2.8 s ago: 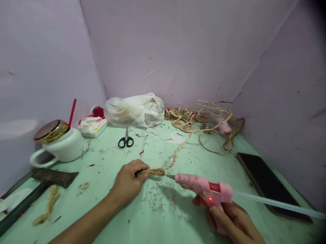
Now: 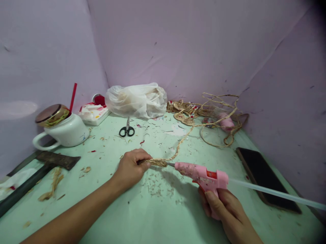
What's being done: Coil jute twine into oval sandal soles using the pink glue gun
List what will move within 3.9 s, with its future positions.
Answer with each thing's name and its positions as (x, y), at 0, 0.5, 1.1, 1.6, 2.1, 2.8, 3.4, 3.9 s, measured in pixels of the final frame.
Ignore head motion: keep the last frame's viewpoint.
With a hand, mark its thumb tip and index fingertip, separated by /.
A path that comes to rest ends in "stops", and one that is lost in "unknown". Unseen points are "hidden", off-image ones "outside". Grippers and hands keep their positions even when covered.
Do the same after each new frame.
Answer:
pink glue gun: (205, 178) (200, 179) (203, 179) (212, 176) (206, 176) (207, 175) (206, 175) (204, 176)
long translucent glue stick: (275, 193) (274, 198) (276, 199) (286, 193) (301, 199) (310, 202) (309, 198) (311, 202)
left hand: (148, 164)/(154, 164) (151, 166)/(157, 167) (151, 166)/(157, 167) (151, 163)/(154, 165) stops
right hand: (205, 190)/(206, 211) (200, 192)/(201, 210) (202, 190)/(201, 209) (213, 185)/(210, 204) (208, 188)/(208, 207) (210, 186)/(198, 191) (208, 187)/(207, 203) (207, 187)/(195, 192)

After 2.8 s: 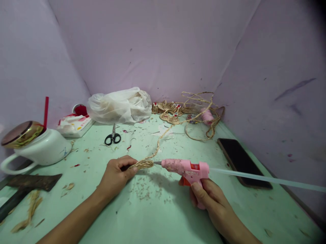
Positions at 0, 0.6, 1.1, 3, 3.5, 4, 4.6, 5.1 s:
pink glue gun: (189, 171) (188, 171) (187, 172) hidden hidden (211, 158) (216, 155) (197, 150)
coiled jute sole with trailing twine: (141, 165) (141, 165) (140, 166) (165, 191) (165, 191) (158, 183) (149, 174) (124, 153)
long translucent glue stick: (266, 179) (266, 176) (269, 179) hidden hidden (280, 182) (295, 187) (248, 158)
right hand: (191, 180)/(183, 188) (190, 182)/(192, 197) (189, 182)/(181, 188) unknown

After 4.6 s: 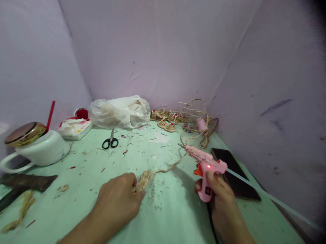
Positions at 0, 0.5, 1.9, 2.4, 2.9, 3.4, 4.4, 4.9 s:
pink glue gun: (206, 164) (191, 159) (175, 153) stops
coiled jute sole with trailing twine: (144, 181) (121, 158) (134, 192) (134, 194) (134, 194) (134, 194) (135, 195) (134, 196)
long translucent glue stick: (270, 197) (240, 170) (211, 164) stops
left hand: (138, 190)/(134, 192) (114, 164)/(109, 166) (126, 190)/(127, 184) (124, 193)/(125, 189) (123, 194)/(124, 191) (123, 194)/(124, 190) (124, 196)/(125, 194) (124, 191)/(128, 190)
right hand: (206, 169)/(203, 177) (189, 161)/(190, 164) (146, 184)/(143, 188) (146, 188)/(144, 191) (145, 189)/(143, 192) (150, 188)/(144, 192) (148, 185)/(145, 188) (145, 186)/(142, 180)

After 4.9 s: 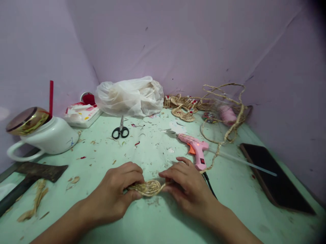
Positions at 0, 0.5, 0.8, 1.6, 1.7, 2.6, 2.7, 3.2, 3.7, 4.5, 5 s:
coiled jute sole with trailing twine: (147, 188) (151, 207) (153, 216) (151, 200) (151, 198) (151, 198) (151, 197) (152, 199) (152, 198) (149, 193) (149, 192)
left hand: (138, 190)/(144, 189) (141, 203)/(149, 203) (142, 211)/(150, 214) (142, 203)/(149, 200) (143, 202)/(149, 199) (143, 206)/(144, 210) (143, 207)/(144, 211) (141, 205)/(144, 204) (142, 205)/(147, 203) (147, 197)/(149, 194) (149, 196)/(149, 194)
right hand: (163, 186)/(160, 178) (168, 204)/(167, 204) (167, 209)/(167, 216) (172, 192)/(168, 199) (174, 194)/(164, 200) (163, 206)/(157, 197) (163, 205)/(159, 201) (168, 206)/(164, 201) (169, 199)/(162, 185) (173, 196)/(156, 190) (165, 195)/(155, 195)

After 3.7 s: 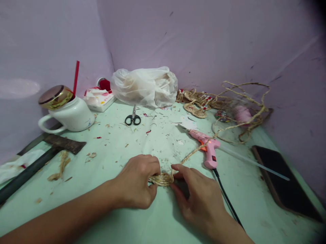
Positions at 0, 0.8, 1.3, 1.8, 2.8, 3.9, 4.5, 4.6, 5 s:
coiled jute sole with trailing twine: (161, 180) (159, 175) (159, 174) (160, 173) (160, 173) (162, 173) (162, 175) (161, 175) (165, 173)
left hand: (152, 184)/(156, 183) (157, 178)/(158, 176) (160, 177)/(159, 176) (159, 178)/(159, 175) (159, 177)/(160, 175) (155, 179)/(158, 175) (156, 180)/(158, 179) (156, 179)/(158, 178) (161, 179)/(162, 176)
right hand: (177, 182)/(172, 170) (182, 181)/(167, 173) (175, 178)/(166, 177) (176, 175)/(169, 180) (176, 175)/(168, 177) (196, 166)/(204, 186) (173, 174)/(169, 154) (174, 174)/(170, 155) (179, 181)/(175, 153)

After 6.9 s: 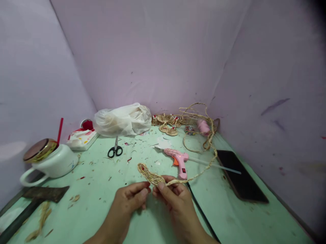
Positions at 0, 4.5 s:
coiled jute sole with trailing twine: (151, 176) (141, 180)

